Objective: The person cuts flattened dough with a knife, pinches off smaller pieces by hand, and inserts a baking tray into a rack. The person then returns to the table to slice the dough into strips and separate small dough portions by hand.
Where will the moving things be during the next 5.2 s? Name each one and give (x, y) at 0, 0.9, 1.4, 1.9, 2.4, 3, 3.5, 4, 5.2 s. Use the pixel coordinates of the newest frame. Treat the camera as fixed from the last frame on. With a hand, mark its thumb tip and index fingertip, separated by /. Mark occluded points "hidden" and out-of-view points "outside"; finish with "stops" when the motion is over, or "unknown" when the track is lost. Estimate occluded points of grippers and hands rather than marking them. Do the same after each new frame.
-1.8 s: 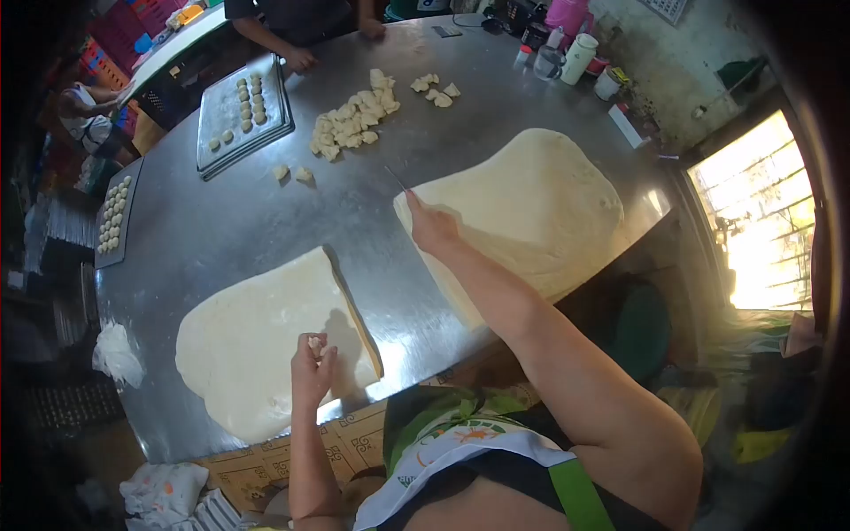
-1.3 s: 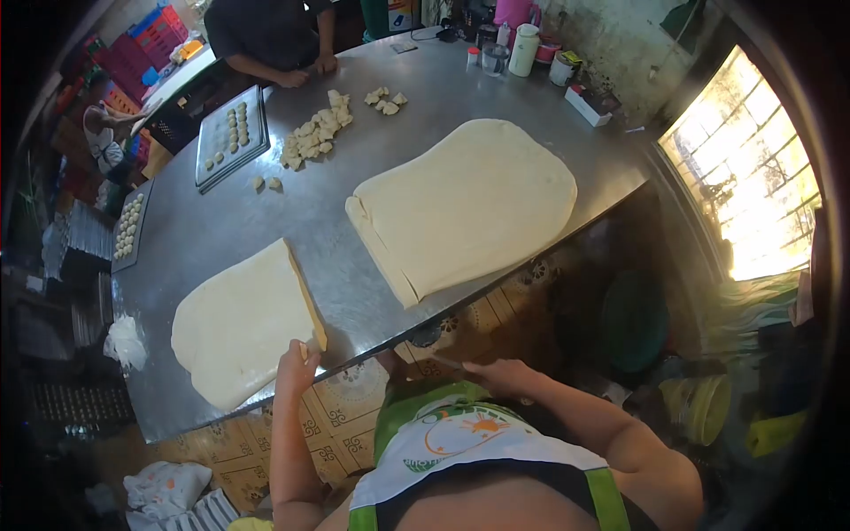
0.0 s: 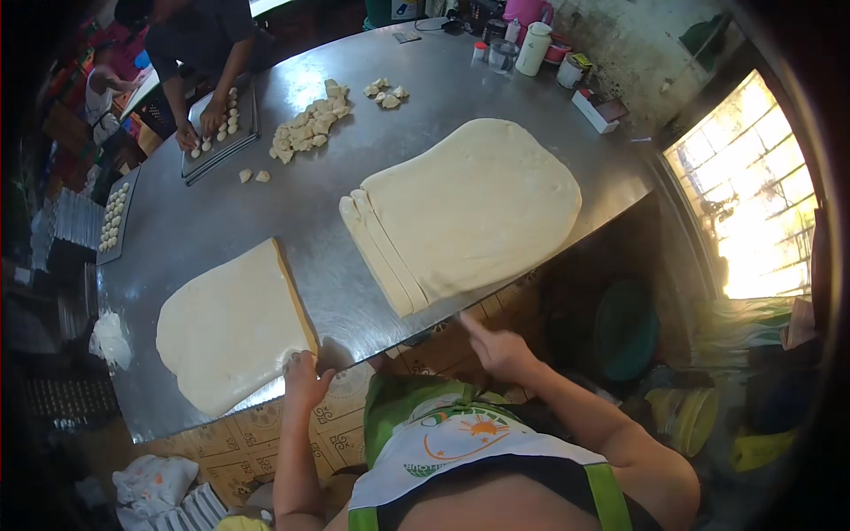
black-handled knife: (458, 317) (468, 334) (386, 178) (462, 297) (462, 244) (438, 201) stops
long dough strip: (375, 258) (375, 258) (375, 258) (375, 258) (375, 258) (375, 258) (380, 282) (359, 269) (331, 295)
left hand: (331, 374)/(312, 362) (327, 360)/(307, 351) (328, 362)/(308, 353) (328, 359)/(306, 353) (397, 359)/(381, 346) (298, 295)/(316, 277) (385, 289)/(364, 271) (322, 294)/(308, 280) (332, 278)/(329, 266)
right hand: (477, 345)/(468, 313) (494, 365)/(480, 326) (391, 192)/(386, 168) (497, 345)/(482, 311) (485, 281)/(494, 249) (324, 215)/(327, 213) (355, 264)/(356, 258) (411, 214)/(427, 207) (305, 279)/(301, 256)

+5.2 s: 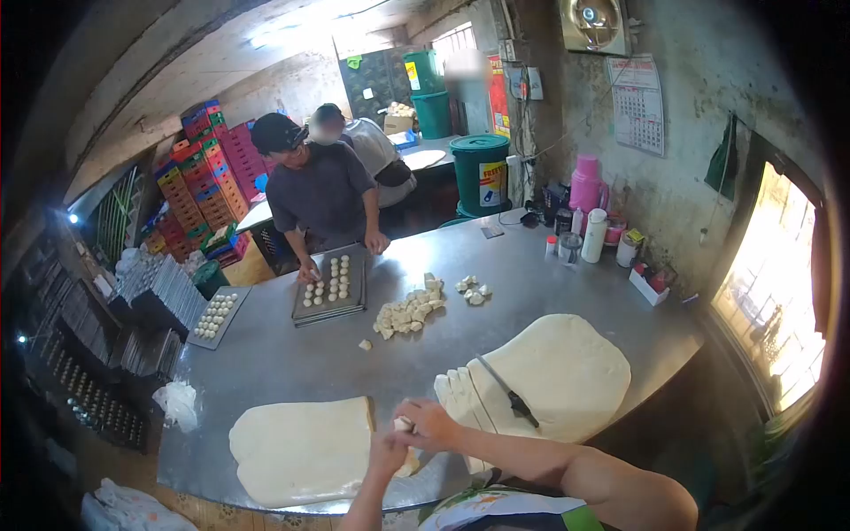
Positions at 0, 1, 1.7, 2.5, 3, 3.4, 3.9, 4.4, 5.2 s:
left hand: (413, 436)/(412, 428) (404, 444)/(407, 430) (408, 434)/(404, 419) (410, 447)/(410, 434) (405, 432)/(400, 416) (406, 443)/(409, 437) (407, 458)/(410, 442) (409, 451)/(407, 445) (403, 450)/(409, 441)
right hand: (396, 433)/(395, 418) (405, 444)/(405, 430) (411, 452)/(405, 440) (395, 437)/(397, 429) (393, 449)/(392, 430) (409, 428)/(413, 420) (417, 431)/(423, 422) (397, 433)/(403, 423) (413, 429)/(419, 413)

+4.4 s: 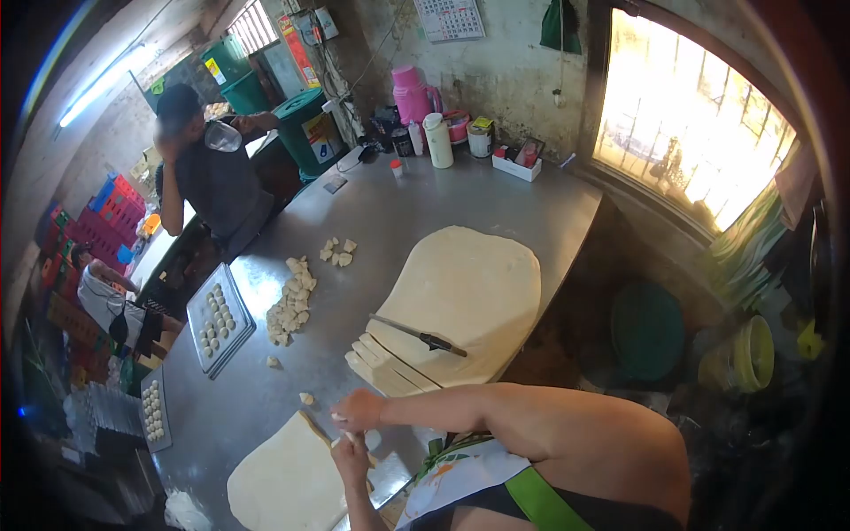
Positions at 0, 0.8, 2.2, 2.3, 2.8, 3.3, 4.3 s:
long dough strip: (351, 437) (349, 446) (336, 445) (334, 443) (349, 432) hidden hidden
left hand: (363, 442)/(358, 437) (355, 447)/(353, 436) (331, 444)/(325, 433) (335, 440)/(330, 428) (341, 427)/(332, 417) (377, 420)/(375, 408) (327, 409)/(312, 397)
right hand: (339, 435)/(339, 421) (352, 421)/(348, 402) (344, 445)/(335, 433) (343, 456)/(332, 444) (344, 425)/(342, 409) (361, 403)/(353, 389) (342, 410)/(324, 382)

